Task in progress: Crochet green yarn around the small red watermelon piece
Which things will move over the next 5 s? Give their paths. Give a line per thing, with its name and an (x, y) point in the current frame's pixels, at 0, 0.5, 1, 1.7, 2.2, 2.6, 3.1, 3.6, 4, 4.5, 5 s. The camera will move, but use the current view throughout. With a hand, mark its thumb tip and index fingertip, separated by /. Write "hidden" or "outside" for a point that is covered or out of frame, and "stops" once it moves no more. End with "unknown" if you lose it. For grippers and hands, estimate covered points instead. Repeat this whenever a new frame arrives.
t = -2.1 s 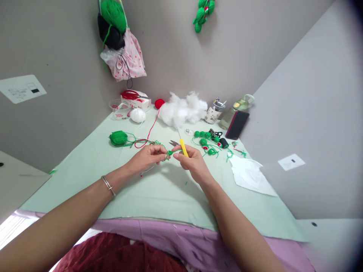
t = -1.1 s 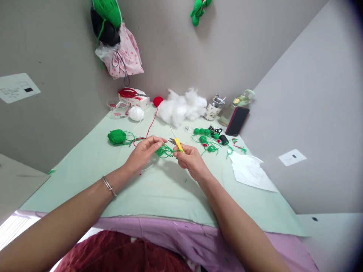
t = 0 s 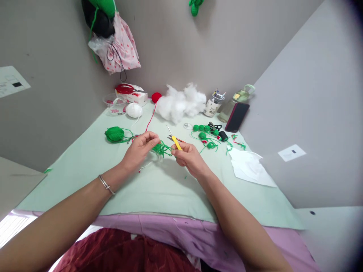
yellow-handled crochet hook: (176, 143) (176, 143) (178, 145) (181, 142) (180, 142) (181, 142) (179, 143) (180, 142) (180, 142) (177, 144) (202, 131)
tangled green yarn: (161, 149) (164, 151) (164, 153) (162, 149) (160, 149) (163, 149) (164, 152) (162, 151) (162, 156) (159, 151) (151, 144)
left hand: (163, 140)/(161, 144) (167, 149)/(167, 144) (168, 150)/(167, 147) (166, 147)/(165, 147) (163, 148)/(162, 149) (159, 140)/(160, 140) (165, 143)/(164, 147) (163, 147)/(160, 148) (169, 149)/(166, 152) (162, 146)/(160, 146) (149, 136)/(150, 135)
right hand: (170, 152)/(172, 153) (170, 150)/(172, 152) (168, 150)/(168, 151) (173, 146)/(174, 150) (172, 147)/(174, 151) (173, 147)/(175, 151) (171, 149)/(171, 152) (172, 147)/(174, 151) (172, 146)/(173, 151) (169, 150)/(171, 152) (194, 137)/(196, 140)

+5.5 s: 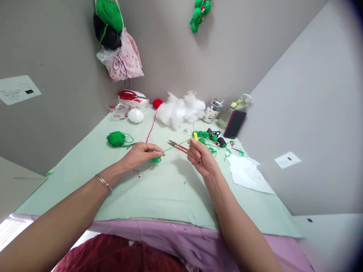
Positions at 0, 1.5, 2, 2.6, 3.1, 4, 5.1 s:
yellow-handled crochet hook: (196, 138) (175, 151) (196, 138) (195, 138) (204, 135) (191, 144) (200, 199)
small red crocheted watermelon piece: hidden hidden hidden hidden hidden (183, 158) (173, 189)
tangled green yarn: (155, 157) (159, 160) (161, 157) (152, 156) (143, 152) (157, 158) (150, 161)
left hand: (163, 154)/(164, 156) (167, 157)/(164, 157) (165, 157)/(163, 157) (158, 143)/(157, 146) (155, 144)/(152, 145) (152, 137)/(160, 133) (180, 188)/(179, 171)
right hand: (191, 140)/(189, 144) (168, 159)/(169, 161) (188, 146)/(189, 148) (191, 143)/(192, 147) (198, 140)/(200, 144) (188, 145)/(180, 145) (186, 192)/(180, 184)

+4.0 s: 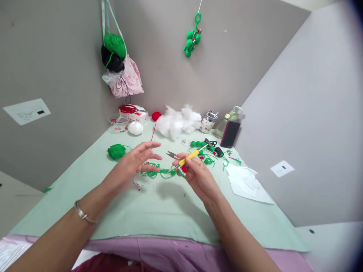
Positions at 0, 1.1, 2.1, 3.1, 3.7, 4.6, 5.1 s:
yellow-handled crochet hook: (189, 157) (200, 212) (210, 207) (209, 235) (221, 212) (213, 211) (212, 197)
small red crocheted watermelon piece: (182, 171) (173, 202) (180, 203) hidden (178, 204) (182, 203) (176, 209)
tangled green yarn: (158, 171) (150, 174) (154, 174) (153, 175) (155, 173) stops
left hand: (153, 151)/(159, 146) (180, 201)/(179, 183) (180, 196)/(181, 184) (177, 199)/(176, 180) (180, 197)/(181, 181) (184, 199)/(183, 182) (179, 201)/(188, 189)
right hand: (186, 158)/(179, 158) (186, 205)/(180, 197) (194, 201)/(188, 198) (188, 215)/(179, 211) (203, 205)/(193, 207) (192, 201)/(186, 201) (203, 195)/(196, 200)

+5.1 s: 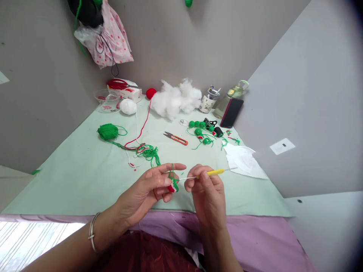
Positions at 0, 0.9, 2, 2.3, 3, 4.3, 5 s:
yellow-handled crochet hook: (211, 174) (223, 188) (219, 187) (212, 198) (211, 191) (213, 193) (209, 187)
small red crocheted watermelon piece: (172, 187) (177, 182) (172, 178) (176, 178) (177, 184) (177, 182) (177, 178)
left hand: (175, 179)/(185, 167) (179, 178)/(179, 165) (175, 172)/(177, 158) (183, 180)/(182, 159) stops
right hand: (201, 172)/(194, 177) (201, 182)/(191, 183) (198, 180)/(190, 182) (189, 185)/(182, 182) (185, 184)/(179, 180) (193, 181)/(185, 178) (187, 178)/(179, 176)

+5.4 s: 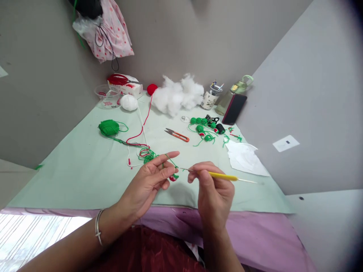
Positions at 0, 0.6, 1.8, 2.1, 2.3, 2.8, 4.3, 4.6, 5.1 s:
yellow-handled crochet hook: (219, 176) (209, 179) (209, 182) (225, 168) (218, 186) (217, 205) (211, 193) (211, 186) (209, 179)
small red crocheted watermelon piece: (174, 177) (177, 180) (175, 193) (171, 180) (170, 177) (169, 175) (180, 175) (181, 179) (182, 178)
tangled green yarn: (148, 156) (151, 159) (158, 170) (160, 166) (158, 164) (157, 164) (162, 173) (164, 175) (166, 175)
left hand: (180, 167)/(179, 154) (183, 173)/(184, 160) (182, 178)/(185, 164) (176, 165)/(177, 154) (173, 162)/(173, 151) (171, 160)/(171, 150) (178, 172)/(179, 161) (183, 179)/(182, 157) (183, 179)/(181, 155)
right hand: (195, 172)/(187, 172) (190, 171)/(182, 170) (191, 168)/(184, 165) (208, 163)/(200, 164) (197, 179)/(189, 181) (191, 190)/(184, 188) (190, 180)/(186, 178) (191, 180)/(188, 178) (196, 177)/(190, 177)

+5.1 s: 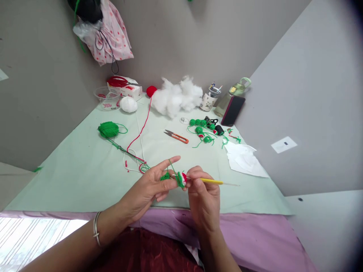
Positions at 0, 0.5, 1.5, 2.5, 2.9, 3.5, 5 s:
yellow-handled crochet hook: (209, 181) (216, 179) (212, 169) (184, 158) (173, 143) (181, 124) (170, 132)
small red crocheted watermelon piece: (182, 180) (177, 181) (192, 180) (191, 169) (177, 152) hidden hidden
tangled green yarn: (166, 177) (167, 177) (165, 174) (160, 155) (145, 164) (161, 139) (152, 144)
left hand: (183, 181)/(181, 157) (176, 181)/(185, 167) (178, 177)/(180, 174) (159, 162)/(157, 153) (156, 146)/(155, 137) (159, 135)/(155, 142) (155, 134)/(153, 143)
right hand: (195, 178)/(189, 178) (203, 176)/(197, 180) (210, 167)/(205, 172) (169, 168)/(172, 175) (157, 149)/(157, 152) (173, 122)/(175, 127) (157, 134)/(159, 138)

